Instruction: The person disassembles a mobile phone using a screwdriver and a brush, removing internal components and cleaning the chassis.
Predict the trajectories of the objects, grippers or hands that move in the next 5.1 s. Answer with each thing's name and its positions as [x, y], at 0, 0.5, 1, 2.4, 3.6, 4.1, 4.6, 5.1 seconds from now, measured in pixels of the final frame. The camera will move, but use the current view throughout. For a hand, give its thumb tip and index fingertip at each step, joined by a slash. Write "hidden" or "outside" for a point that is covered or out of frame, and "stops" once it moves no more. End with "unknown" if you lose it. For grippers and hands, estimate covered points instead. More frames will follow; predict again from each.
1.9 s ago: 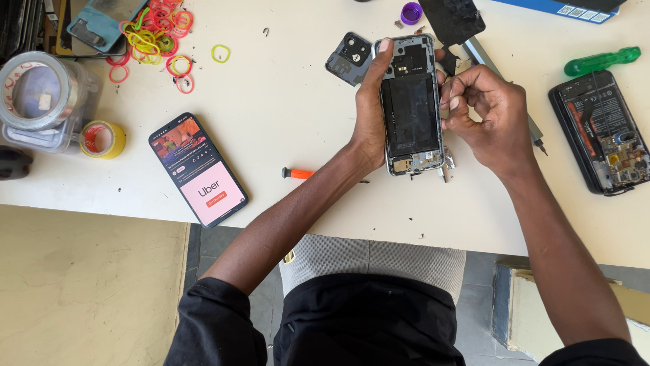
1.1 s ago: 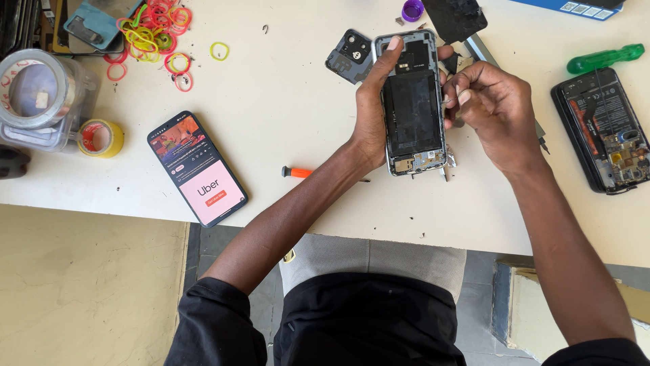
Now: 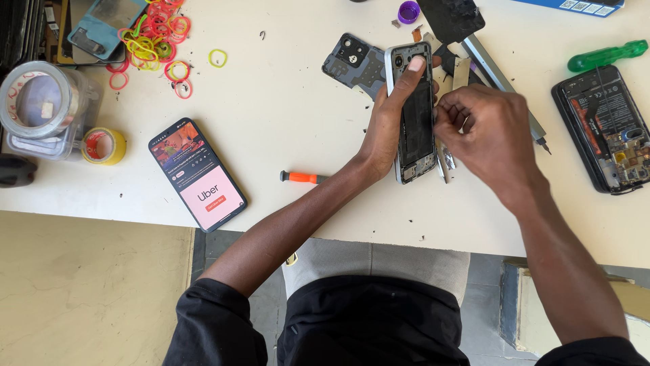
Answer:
opened phone chassis: [413, 113] [408, 112] [405, 109] [400, 107] [398, 102] [397, 100] [407, 104] [408, 102]
left hand: [414, 67]/[442, 65] [400, 54]/[434, 63] [391, 56]/[430, 60] [378, 49]/[429, 59] [375, 45]/[428, 47] [371, 46]/[424, 39] [380, 47]/[437, 52] [384, 56]/[437, 51]
right hand: [441, 120]/[440, 110] [439, 119]/[436, 108] [437, 115]/[434, 110] [438, 110]/[433, 110] [454, 93]/[449, 99] [464, 87]/[460, 95] [460, 84]/[457, 90] [444, 94]/[444, 86]

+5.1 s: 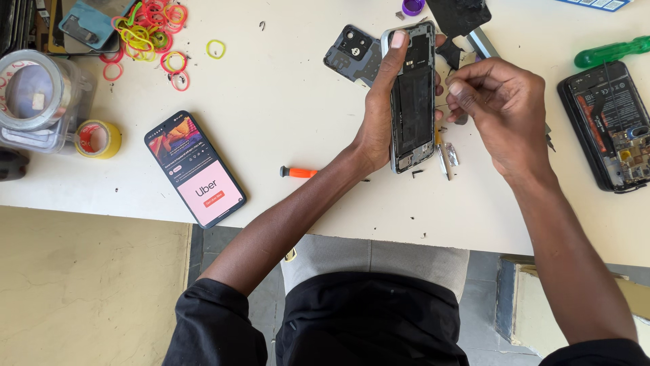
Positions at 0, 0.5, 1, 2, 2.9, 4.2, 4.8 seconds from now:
opened phone chassis: [412, 97] [417, 99] [424, 108] [414, 97] [409, 95] [398, 91] [402, 73]
left hand: [389, 48]/[442, 44] [399, 54]/[445, 47] [395, 56]/[451, 63] [375, 51]/[440, 44] [369, 48]/[437, 48] [347, 33]/[432, 30] [325, 37]/[430, 18]
right hand: [448, 88]/[449, 80] [444, 94]/[445, 88] [454, 103]/[449, 98] [444, 110]/[441, 102] [446, 96]/[440, 101] [447, 92]/[445, 113] [446, 98]/[438, 90]

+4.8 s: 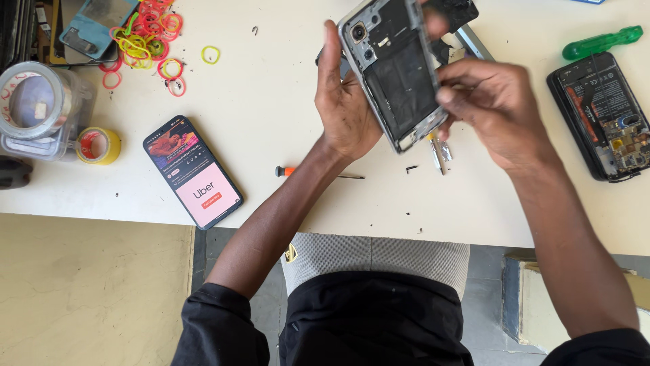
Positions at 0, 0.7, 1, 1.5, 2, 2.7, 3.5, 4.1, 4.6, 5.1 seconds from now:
opened phone chassis: [394, 71] [381, 71] [378, 64] [404, 112] [401, 117] [399, 113] [400, 115] [398, 112] [398, 111] [399, 116]
yellow-handled brush: [433, 140] [425, 120] [441, 100] [532, 78] [453, 156] [434, 178] [445, 172] [423, 182] [427, 179] [429, 177]
left hand: [317, 37]/[419, 16] [367, 11]/[428, 2] [357, 7]/outside [368, 47]/[405, 41] [370, 54]/[405, 51] [367, 61]/[398, 53] [371, 62]/[400, 57] [367, 63]/[398, 57] [368, 60]/[399, 55] [372, 62]/[404, 58]
right hand: [439, 94]/[430, 87] [432, 133]/[448, 135] [446, 118]/[444, 123] [443, 80]/[458, 75] [392, 127]/[405, 122] [386, 139]/[396, 136] [386, 138]/[397, 138] stops

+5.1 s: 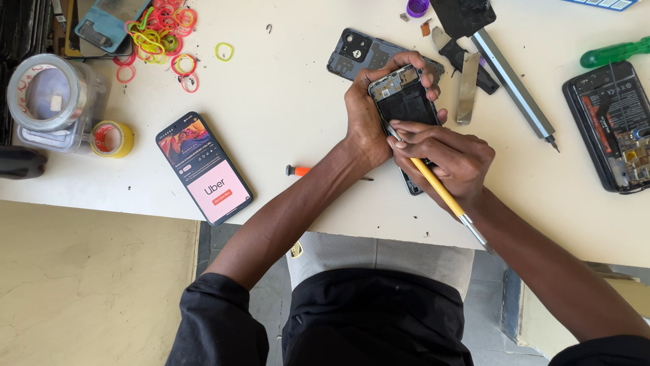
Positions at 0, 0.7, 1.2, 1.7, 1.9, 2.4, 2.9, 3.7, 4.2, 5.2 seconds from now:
opened phone chassis: [409, 124] [411, 123] [410, 125] [411, 124] [410, 126] [412, 126] [411, 132] [391, 105] [386, 109] [410, 140]
yellow-handled brush: [439, 187] [437, 190] [454, 189] [430, 191] [445, 191] [430, 198] [526, 124] [502, 134] stops
orange screwdriver: [302, 171] [302, 171] [302, 171] [302, 171] [302, 171] [302, 171] [302, 171] [337, 193] [367, 220] [454, 146]
gray electric screwdriver: [514, 86] [514, 86] [514, 86] [514, 86] [514, 86] [514, 86] [487, 56] [520, 89] stops
left hand: [383, 69]/[416, 66] [387, 69]/[420, 67] [388, 73]/[420, 67] [387, 71]/[419, 67] [388, 72]/[420, 69] [389, 74]/[421, 69] [394, 67]/[430, 65] [368, 41]/[413, 32] [366, 38]/[410, 33] [402, 69]/[442, 78]
right hand: [393, 146]/[404, 150] [393, 142]/[403, 148] [396, 149]/[408, 147] [391, 144]/[400, 149] [396, 151]/[408, 153] [391, 146]/[401, 154] [493, 76]/[488, 76] [355, 198]/[355, 183] [393, 216]/[393, 209] [402, 135]/[410, 127]

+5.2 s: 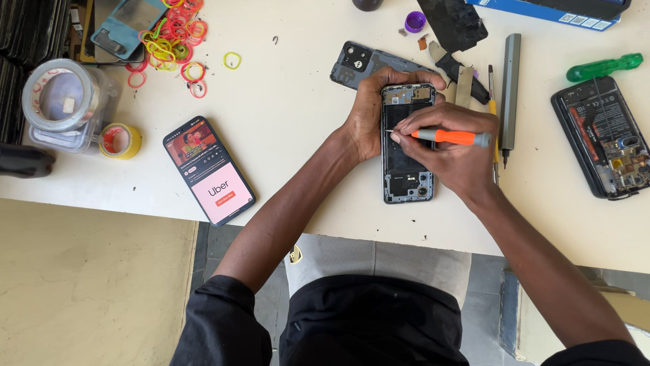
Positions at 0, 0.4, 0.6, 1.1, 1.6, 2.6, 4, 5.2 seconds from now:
orange screwdriver: [447, 136] [437, 147] [435, 151] [431, 154] [436, 153] [423, 161] [430, 160] [436, 151]
right hand: [399, 137]/[407, 129] [396, 137]/[406, 135] [397, 138]/[407, 135] [395, 141]/[406, 138] [397, 144]/[407, 140] [394, 138]/[400, 138] [393, 142]/[405, 143] [396, 142]/[412, 136]

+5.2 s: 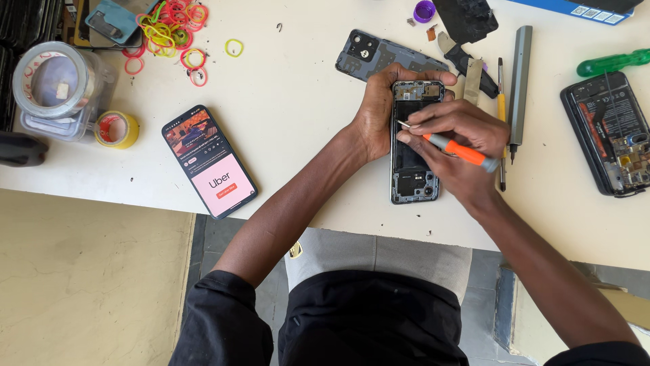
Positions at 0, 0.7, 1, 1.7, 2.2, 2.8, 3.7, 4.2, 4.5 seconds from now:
opened phone chassis: [415, 141] [415, 142] [416, 141] [415, 142] [407, 142] [407, 142] [404, 144] stops
orange screwdriver: [452, 147] [447, 150] [452, 147] [444, 142] [444, 151] [436, 146] [486, 140] [461, 136] [463, 140]
left hand: [412, 72]/[451, 81] [413, 76]/[453, 82] [414, 75]/[454, 82] [421, 63]/[459, 82] [422, 68]/[449, 85] [425, 68]/[454, 85] [427, 68]/[458, 89] [418, 57]/[446, 89] [417, 56]/[443, 85]
right hand: [404, 136]/[420, 130] [413, 134]/[419, 133] [416, 133]/[423, 128] [408, 126]/[411, 109] [413, 122]/[418, 112] [414, 123]/[424, 115] [450, 122]/[448, 117] [418, 121]/[424, 117] [414, 127]/[422, 120]

